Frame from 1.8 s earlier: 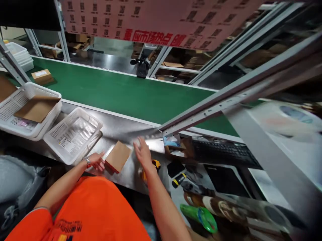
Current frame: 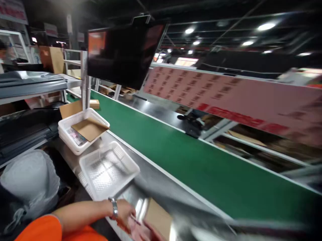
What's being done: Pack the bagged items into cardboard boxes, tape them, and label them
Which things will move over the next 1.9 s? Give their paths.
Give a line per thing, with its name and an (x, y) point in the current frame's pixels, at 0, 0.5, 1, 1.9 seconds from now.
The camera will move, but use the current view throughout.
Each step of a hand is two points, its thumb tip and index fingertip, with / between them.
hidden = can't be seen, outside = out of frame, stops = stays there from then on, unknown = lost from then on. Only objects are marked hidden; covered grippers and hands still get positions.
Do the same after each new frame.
white shipping label: (140, 228) outside outside outside
left hand: outside/(133, 224) outside unknown

